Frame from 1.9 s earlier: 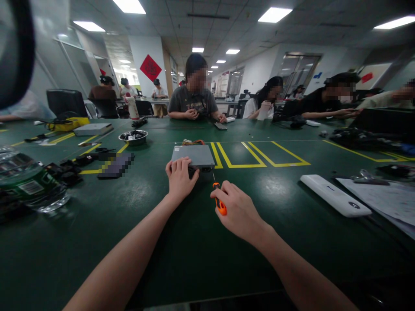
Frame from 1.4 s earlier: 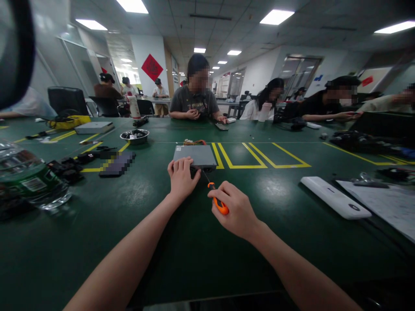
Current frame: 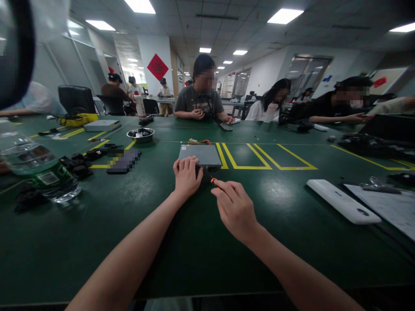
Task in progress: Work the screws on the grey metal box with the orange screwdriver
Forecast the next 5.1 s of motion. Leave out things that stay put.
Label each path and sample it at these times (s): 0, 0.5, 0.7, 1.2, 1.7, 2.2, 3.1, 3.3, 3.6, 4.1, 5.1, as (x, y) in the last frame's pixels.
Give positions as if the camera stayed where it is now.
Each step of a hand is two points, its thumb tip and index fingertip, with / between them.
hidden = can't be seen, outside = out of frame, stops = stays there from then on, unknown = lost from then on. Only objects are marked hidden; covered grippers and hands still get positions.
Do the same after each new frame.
orange and black screwdriver: (215, 183) (214, 190) (215, 185) (216, 186) (215, 188) (215, 183) (219, 186) (223, 184) (217, 185) (213, 188) (216, 184)
right hand: (219, 196)/(210, 191) (212, 200)/(205, 196) (214, 198)/(207, 193) (218, 196)/(211, 189) (215, 197)/(212, 191) (214, 197)/(211, 193) (217, 194)/(216, 185) (223, 188)/(225, 178) (220, 194)/(214, 189) (213, 199)/(210, 189) (220, 193)/(213, 192)

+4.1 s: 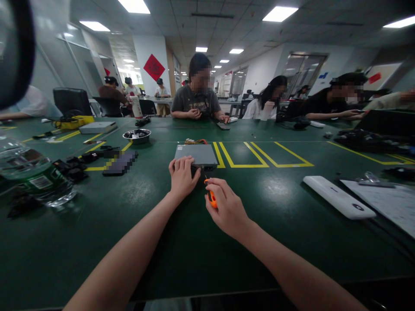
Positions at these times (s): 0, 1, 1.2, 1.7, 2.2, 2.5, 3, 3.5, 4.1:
right hand: (209, 198)/(206, 189) (216, 192)/(209, 191) (213, 195)/(210, 193) (211, 197)/(206, 194) (214, 198)/(209, 196) (210, 195)/(213, 185) (209, 199)/(210, 192) stops

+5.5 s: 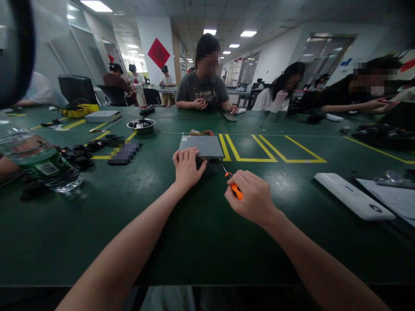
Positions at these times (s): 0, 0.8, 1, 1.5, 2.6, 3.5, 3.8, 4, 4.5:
right hand: (230, 186)/(230, 187) (228, 186)/(227, 185) (233, 189)/(227, 187) (237, 186)/(235, 181) (233, 184)/(237, 180) (231, 192)/(228, 190) (233, 185)/(236, 177) (231, 191)/(228, 188) (230, 189)/(229, 184)

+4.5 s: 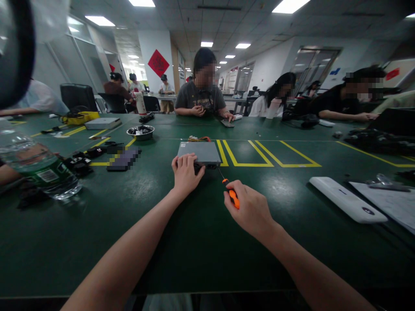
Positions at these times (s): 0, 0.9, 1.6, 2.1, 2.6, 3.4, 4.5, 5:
orange and black screwdriver: (228, 187) (226, 189) (226, 189) (225, 189) (221, 189) (216, 188) (217, 183) (217, 188)
right hand: (227, 194)/(227, 189) (222, 198)/(222, 193) (220, 198)/(223, 187) (227, 200)/(222, 196) (224, 202)/(218, 197) (212, 201)/(213, 195) (219, 198)/(215, 190) (212, 198)/(215, 187)

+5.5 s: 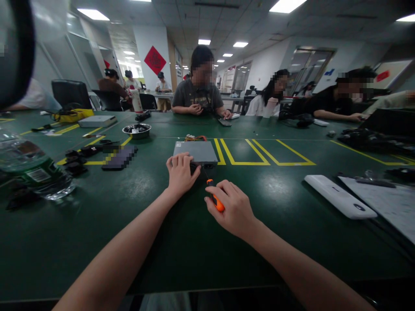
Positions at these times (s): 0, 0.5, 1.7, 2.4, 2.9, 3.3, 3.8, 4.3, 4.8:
right hand: (209, 198)/(208, 190) (213, 201)/(210, 199) (214, 198)/(211, 196) (212, 194)/(214, 184) (211, 196)/(211, 185) (214, 197)/(211, 193) (220, 194)/(214, 194) (219, 191)/(214, 184) (218, 193)/(208, 185)

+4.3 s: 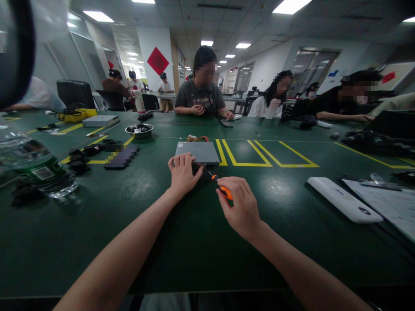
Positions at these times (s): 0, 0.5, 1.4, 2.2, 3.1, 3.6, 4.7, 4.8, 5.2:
orange and black screwdriver: (219, 183) (214, 184) (211, 182) (229, 183) (227, 181) (227, 181) (228, 185) (229, 183) (229, 181)
right hand: (221, 192)/(216, 185) (220, 194)/(210, 186) (217, 196)/(207, 189) (233, 191)/(226, 190) (229, 190)/(225, 184) (228, 191)/(225, 182) (230, 192)/(225, 184) (230, 191)/(228, 182) (232, 190)/(228, 181)

